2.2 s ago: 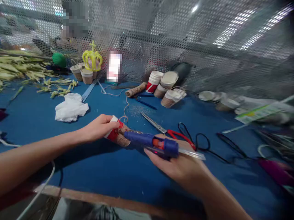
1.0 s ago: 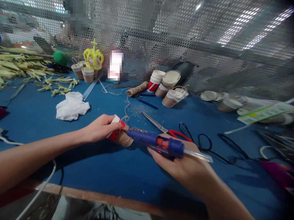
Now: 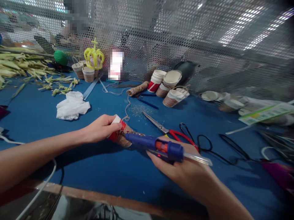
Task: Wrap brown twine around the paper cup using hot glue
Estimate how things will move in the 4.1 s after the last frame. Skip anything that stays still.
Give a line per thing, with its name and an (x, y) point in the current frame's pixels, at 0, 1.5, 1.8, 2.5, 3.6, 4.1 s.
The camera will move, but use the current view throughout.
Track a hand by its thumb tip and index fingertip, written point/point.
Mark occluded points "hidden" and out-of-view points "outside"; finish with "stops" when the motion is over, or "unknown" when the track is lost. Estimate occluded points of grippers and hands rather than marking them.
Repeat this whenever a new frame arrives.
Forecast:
blue hot glue gun: hidden (158, 146) (162, 142) (164, 136) (163, 142) (162, 133)
left hand: (124, 126)/(129, 133) (123, 127)/(130, 133) (123, 126)/(125, 133) (122, 127)/(121, 136) (122, 127)/(124, 135) (121, 129)/(118, 138)

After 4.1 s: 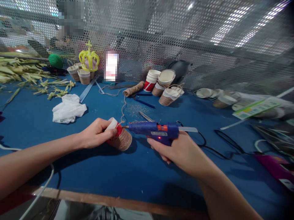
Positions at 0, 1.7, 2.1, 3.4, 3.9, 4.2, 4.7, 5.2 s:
red paper cup wrapped in twine: (119, 136) (117, 134) (119, 134) (121, 138) (123, 144) (122, 146) stops
blue hot glue gun: (157, 131) (152, 145) (158, 135) (163, 115) stops
brown twine strand: (123, 111) (123, 111) (123, 111) (123, 117) (131, 116) (131, 132) stops
left hand: (118, 130)/(115, 139) (118, 126)/(126, 131) (117, 126)/(119, 134) (119, 134)/(113, 143) (121, 140)/(113, 149) (122, 131)/(117, 141) (123, 133)/(117, 144) (121, 134)/(116, 145)
right hand: (148, 140)/(162, 156) (147, 149)/(152, 154) (151, 142)/(159, 154) (129, 117)/(124, 129) (126, 130)/(127, 134) (132, 126)/(133, 128) (130, 125)/(130, 127) (129, 127)/(128, 129)

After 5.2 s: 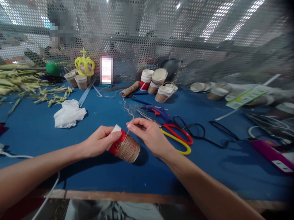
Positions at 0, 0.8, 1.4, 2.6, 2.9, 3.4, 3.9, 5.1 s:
red paper cup wrapped in twine: (124, 145) (125, 145) (120, 133) (121, 126) (121, 128) (118, 128) (120, 134) (120, 135)
brown twine strand: (128, 130) (129, 122) hidden (117, 108) stops
left hand: (121, 132)/(118, 144) (121, 134)/(117, 146) (119, 120)/(120, 130) (122, 133)/(126, 128) (121, 131)/(126, 129) (119, 124)/(122, 124) (125, 137)/(124, 140) (119, 125)/(116, 137)

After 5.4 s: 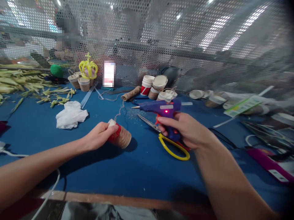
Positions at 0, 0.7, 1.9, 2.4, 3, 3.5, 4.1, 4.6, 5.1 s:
blue hot glue gun: (163, 111) (147, 137) (147, 141) (145, 144) (150, 136) (151, 132) (147, 142) (147, 143) (152, 135)
left hand: (119, 126)/(112, 137) (118, 122)/(116, 133) (118, 124)/(122, 133) (118, 124)/(122, 135) (118, 124)/(119, 135) (118, 125)/(113, 138) (117, 124)/(122, 134) (118, 123)/(123, 134) (118, 125)/(116, 137)
right hand: (155, 119)/(158, 123) (140, 141)/(141, 146) (141, 145)/(145, 150) (141, 147)/(146, 152) (143, 139)/(143, 144) (147, 141)/(140, 143) (141, 145)/(145, 151) (143, 146)/(147, 152) (146, 143)/(144, 149)

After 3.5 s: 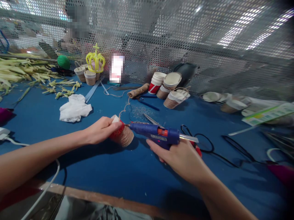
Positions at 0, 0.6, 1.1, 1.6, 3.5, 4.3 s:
blue hot glue gun: (158, 134) (154, 145) (154, 146) (159, 137) (158, 141) (156, 130)
left hand: (122, 123)/(116, 136) (122, 122)/(126, 133) (123, 121)/(127, 132) (122, 123)/(119, 136) (122, 123)/(121, 135) (121, 123)/(110, 134)
right hand: (153, 143)/(145, 145) (147, 147)/(150, 154) (148, 149)/(152, 156) (151, 145)/(149, 151) (149, 144)/(154, 155) (146, 136)/(153, 148)

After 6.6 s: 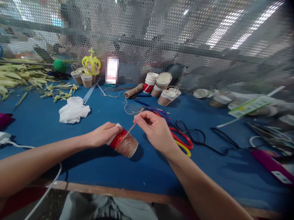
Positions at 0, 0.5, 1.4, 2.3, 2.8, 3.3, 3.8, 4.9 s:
red paper cup wrapped in twine: (124, 142) (123, 140) (125, 142) (126, 144) (126, 144) (126, 144) (120, 127) (119, 122)
brown twine strand: (132, 127) (133, 129) (133, 127) (131, 128) (130, 124) (131, 119) (128, 109) (128, 109)
left hand: (123, 129)/(118, 138) (122, 126)/(119, 136) (125, 128)/(121, 141) (125, 131)/(120, 144) (125, 133)/(116, 145) (124, 133)/(116, 146) (118, 114)/(123, 121) (120, 117)/(123, 117)
right hand: (134, 116)/(135, 121) (136, 118)/(136, 124) (135, 116)/(136, 123) (130, 118)/(132, 126) (127, 122)/(131, 130) (125, 123)/(129, 131) (126, 124)/(124, 118) (122, 133)/(127, 116)

